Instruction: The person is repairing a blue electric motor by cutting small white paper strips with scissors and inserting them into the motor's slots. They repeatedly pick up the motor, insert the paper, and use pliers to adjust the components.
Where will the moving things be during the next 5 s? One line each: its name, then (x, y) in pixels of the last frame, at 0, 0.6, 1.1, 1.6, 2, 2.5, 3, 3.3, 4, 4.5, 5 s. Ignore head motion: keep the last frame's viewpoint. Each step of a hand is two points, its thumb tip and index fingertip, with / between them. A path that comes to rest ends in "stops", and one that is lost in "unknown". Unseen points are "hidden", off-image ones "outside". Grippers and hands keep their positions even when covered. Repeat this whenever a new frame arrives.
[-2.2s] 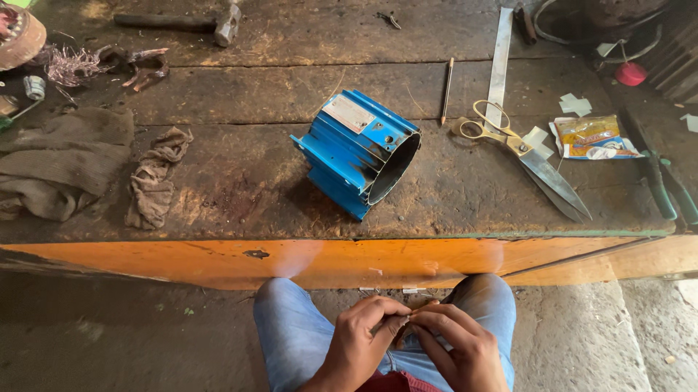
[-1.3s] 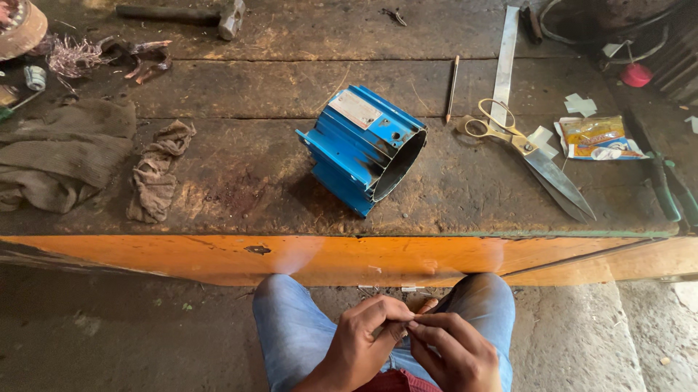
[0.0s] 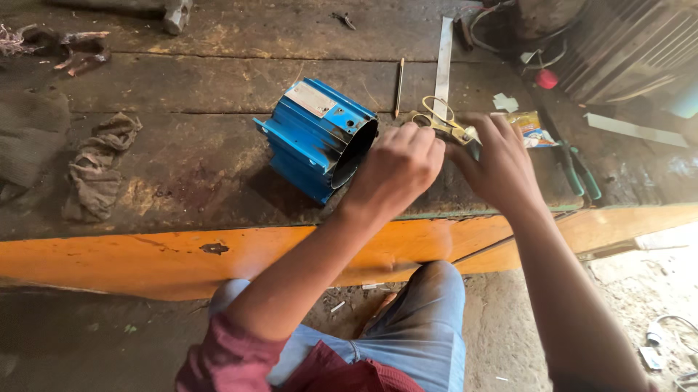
brass-handled scissors: (458, 133) (440, 164) (442, 160) (466, 133) (499, 199) (517, 215) (466, 153) (449, 154) (456, 131) (471, 134) (471, 134)
small white paper strip: hidden (416, 160) (414, 160) (425, 181) (435, 201) (445, 205) (415, 158) (420, 162) (412, 184) (406, 202) (351, 186)
left hand: (434, 152)/(430, 149) (415, 193)/(422, 169) (416, 192)/(423, 177) (423, 170)/(436, 162) (440, 231)/(443, 223) (449, 195)/(442, 184) (419, 185)/(418, 185) (419, 188)/(422, 181) (419, 183)/(419, 183) (396, 205)/(400, 195) (330, 194)/(326, 178)
right hand: (454, 150)/(466, 121) (445, 179)/(455, 170) (444, 179)/(444, 166) (454, 148)/(466, 152) (446, 206)/(444, 199) (459, 196)/(469, 189) (454, 160)/(466, 156) (449, 165)/(463, 157) (450, 154)/(457, 151) (408, 216)/(417, 192) (363, 198)/(363, 180)

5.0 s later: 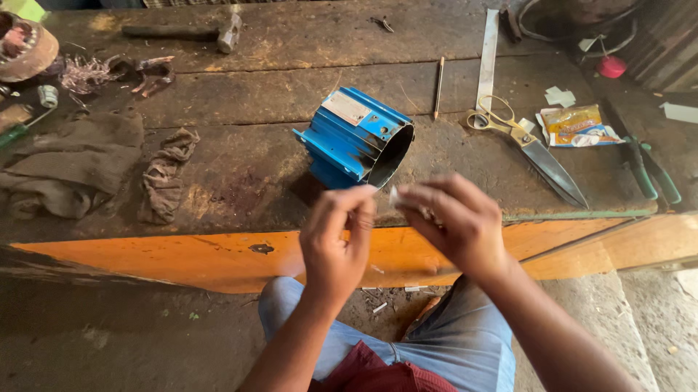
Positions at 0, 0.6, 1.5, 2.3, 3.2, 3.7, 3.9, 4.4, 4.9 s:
blue electric motor housing: (356, 142) (356, 144) (354, 145) (352, 139) (357, 144) (342, 129) (346, 127) (344, 131) (351, 131)
left hand: (373, 204)/(369, 188) (378, 192)/(308, 135) (378, 192)/(308, 137) (370, 195)/(294, 133) (360, 130)/(377, 96) (349, 105)/(354, 99) (353, 102)/(362, 96) (348, 128)/(375, 88) (349, 122)/(354, 85)
right hand: (406, 208)/(406, 189) (396, 163)/(392, 155) (383, 162)/(391, 156) (385, 152)/(398, 148) (430, 85)/(441, 83) (424, 97)/(430, 92) (420, 105)/(433, 102) (421, 113)/(430, 107) (394, 145)/(382, 84)

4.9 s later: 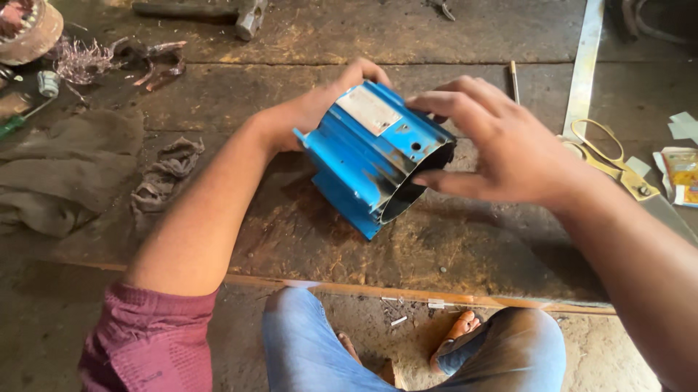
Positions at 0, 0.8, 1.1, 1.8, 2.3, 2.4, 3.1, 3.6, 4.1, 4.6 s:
left hand: (378, 136)/(388, 85) (362, 151)/(380, 121) (363, 152)/(382, 117) (366, 151)/(387, 119) (361, 152)/(383, 113) (361, 150)/(381, 111) (367, 149)/(381, 115) (364, 150)/(383, 128) (368, 146)/(385, 119) (358, 146)/(378, 123)
right hand: (432, 177)/(422, 97) (421, 168)/(417, 103) (422, 173)/(416, 104) (424, 172)/(419, 102) (476, 139)/(473, 104) (474, 150)/(470, 115) (477, 126)/(482, 109) (478, 125)/(483, 110) (478, 124)/(483, 108) (463, 139)/(456, 126)

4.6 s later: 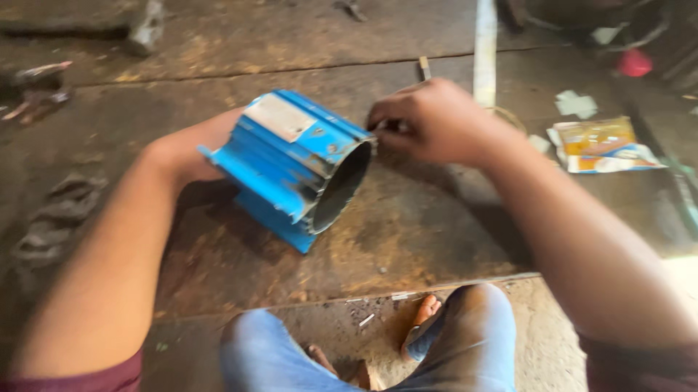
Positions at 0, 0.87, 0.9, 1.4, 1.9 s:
blue electric motor housing: (292, 167) (296, 169) (296, 171) (296, 196) (297, 191)
small dark-handled tool: (513, 15) (513, 15) (513, 15) (486, 21) (250, 330)
left hand: (281, 159)/(299, 132) (276, 140)/(287, 119) (274, 133)/(282, 113) (339, 116)/(330, 117) (330, 133)/(332, 122)
right hand: (383, 140)/(375, 128) (496, 43)/(508, 33) (498, 43)/(512, 32) (524, 13)/outside (362, 247)/(337, 222)

